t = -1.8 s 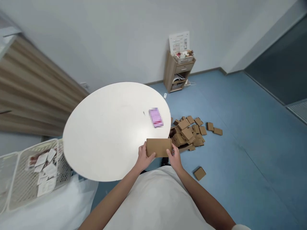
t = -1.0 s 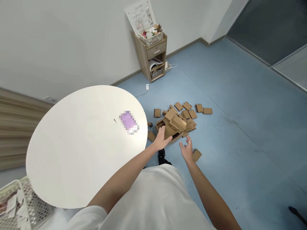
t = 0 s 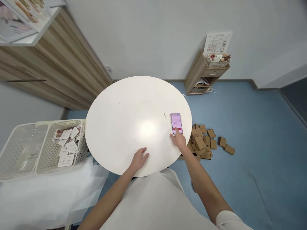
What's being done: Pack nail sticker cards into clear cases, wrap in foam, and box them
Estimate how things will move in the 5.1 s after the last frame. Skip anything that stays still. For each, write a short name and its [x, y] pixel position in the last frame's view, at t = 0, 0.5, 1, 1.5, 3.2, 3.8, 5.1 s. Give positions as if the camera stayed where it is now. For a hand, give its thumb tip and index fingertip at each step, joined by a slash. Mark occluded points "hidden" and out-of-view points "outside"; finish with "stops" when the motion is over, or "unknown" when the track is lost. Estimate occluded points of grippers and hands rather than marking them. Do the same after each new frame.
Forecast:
pink nail sticker card: hidden hidden hidden hidden [69, 151] [55, 170] [139, 158]
left hand: [147, 154]/[146, 149] [143, 148]/[142, 144] [98, 170]/[96, 165] [50, 213]/[50, 205] unknown
right hand: [171, 135]/[175, 129] [166, 131]/[168, 126] [127, 145]/[125, 139] [93, 176]/[91, 168] [75, 148]/[73, 145] [60, 166]/[57, 162] [142, 150]/[140, 146]

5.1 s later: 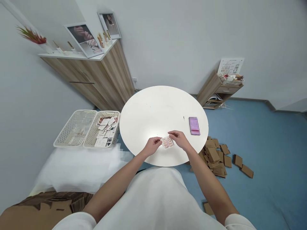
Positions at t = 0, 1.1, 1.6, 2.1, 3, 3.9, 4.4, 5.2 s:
pink nail sticker card: [167, 142] [170, 135] [166, 135] [155, 135] [131, 137] [129, 130] stops
left hand: [163, 142]/[165, 140] [167, 142]/[166, 129] [163, 140]/[163, 128] [151, 143]/[152, 130] [128, 143]/[127, 135] [126, 137]/[127, 130] [127, 138]/[126, 129] [130, 157]/[130, 151]
right hand: [170, 135]/[168, 134] [176, 139]/[175, 131] [170, 143]/[171, 130] [159, 141]/[161, 131] [133, 143]/[137, 132] [130, 138]/[135, 127] [129, 140]/[134, 128] [146, 156]/[146, 149]

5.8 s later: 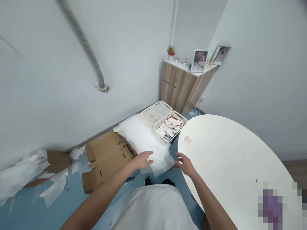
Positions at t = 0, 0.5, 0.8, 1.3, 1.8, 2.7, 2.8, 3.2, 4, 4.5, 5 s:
clear hinged plastic case: hidden hidden hidden [158, 119] [156, 119] [169, 145] [175, 152] [200, 177] [233, 192] [236, 193] [239, 193]
left hand: [154, 161]/[154, 153] [148, 144]/[150, 140] [151, 129]/[152, 127] [158, 121]/[156, 118] unknown
right hand: [177, 162]/[176, 154] [167, 146]/[166, 140] [166, 130]/[166, 127] [161, 117]/[161, 114] [161, 117]/[159, 117] [170, 152]/[174, 149] [175, 160]/[181, 156] [210, 184]/[212, 179] [251, 209]/[248, 208] [246, 214]/[250, 200] [251, 213]/[253, 202]

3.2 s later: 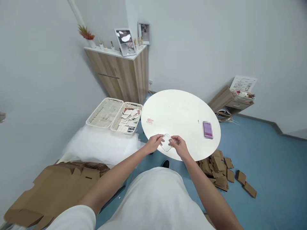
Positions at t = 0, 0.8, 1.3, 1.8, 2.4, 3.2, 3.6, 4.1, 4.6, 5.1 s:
clear hinged plastic case: [166, 142] [188, 136] [190, 135] [191, 134] [186, 134] [178, 137] [178, 135] [180, 132] stops
left hand: [162, 137]/[165, 136] [188, 145]/[185, 128] [190, 140]/[188, 127] [191, 140]/[189, 127] [187, 141]/[183, 129] [177, 144]/[175, 135] [176, 142]/[175, 136] [165, 138]/[165, 133] [148, 125]/[147, 117] [149, 126]/[150, 118]
right hand: [171, 141]/[172, 138] [196, 138]/[196, 138] [195, 142]/[195, 134] [196, 140]/[196, 134] [193, 128]/[189, 128] [182, 144]/[182, 139] [183, 143]/[182, 138] [179, 141]/[183, 134] [153, 127]/[155, 120] [153, 126]/[154, 121]

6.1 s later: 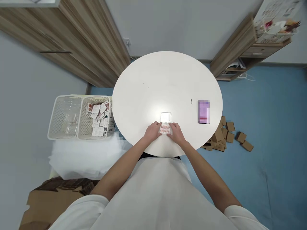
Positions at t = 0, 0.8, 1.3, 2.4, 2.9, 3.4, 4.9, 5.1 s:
pink nail sticker card: [165, 128] [166, 129] [161, 138] [161, 147] [166, 147] [175, 142] [131, 125] [125, 122]
clear hinged plastic case: [166, 123] [166, 125] [162, 132] [162, 145] [167, 145] [175, 141] [131, 125] [125, 122]
left hand: [161, 134]/[163, 124] [161, 133]/[161, 128] [157, 137]/[158, 131] [155, 142]/[158, 137] [162, 151]/[165, 147] [171, 145]/[171, 140] [133, 132]/[129, 123] [127, 128]/[124, 121]
right hand: [168, 134]/[168, 124] [169, 133]/[172, 123] [170, 136]/[173, 126] [172, 142]/[168, 138] [170, 147]/[173, 135] [180, 147]/[182, 139] [133, 132]/[139, 121] [126, 129]/[133, 119]

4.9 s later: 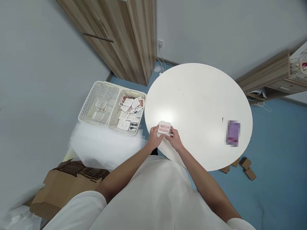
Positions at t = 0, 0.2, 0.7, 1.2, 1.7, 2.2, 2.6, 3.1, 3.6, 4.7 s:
pink nail sticker card: [164, 128] [157, 123] [154, 119] stops
clear hinged plastic case: [164, 128] [157, 123] [154, 119] stops
white foam sheet: hidden hidden hidden hidden [110, 141] [110, 141] [110, 141] [103, 143] [101, 143] [172, 143]
left hand: [163, 135]/[160, 125] [157, 130]/[154, 121] [153, 126]/[150, 116] [153, 142]/[148, 133] [136, 163]/[131, 156] [122, 164]/[118, 155] [116, 145]/[114, 142] [114, 143]/[115, 144] [110, 151]/[102, 147] [171, 150]/[171, 144]
right hand: [166, 136]/[170, 126] [158, 131]/[163, 121] [154, 127]/[160, 116] [159, 142]/[163, 127] [147, 153]/[144, 145] [128, 162]/[127, 153] [121, 148]/[116, 142] [116, 144]/[111, 140] [115, 143]/[103, 142] [195, 156]/[202, 144]

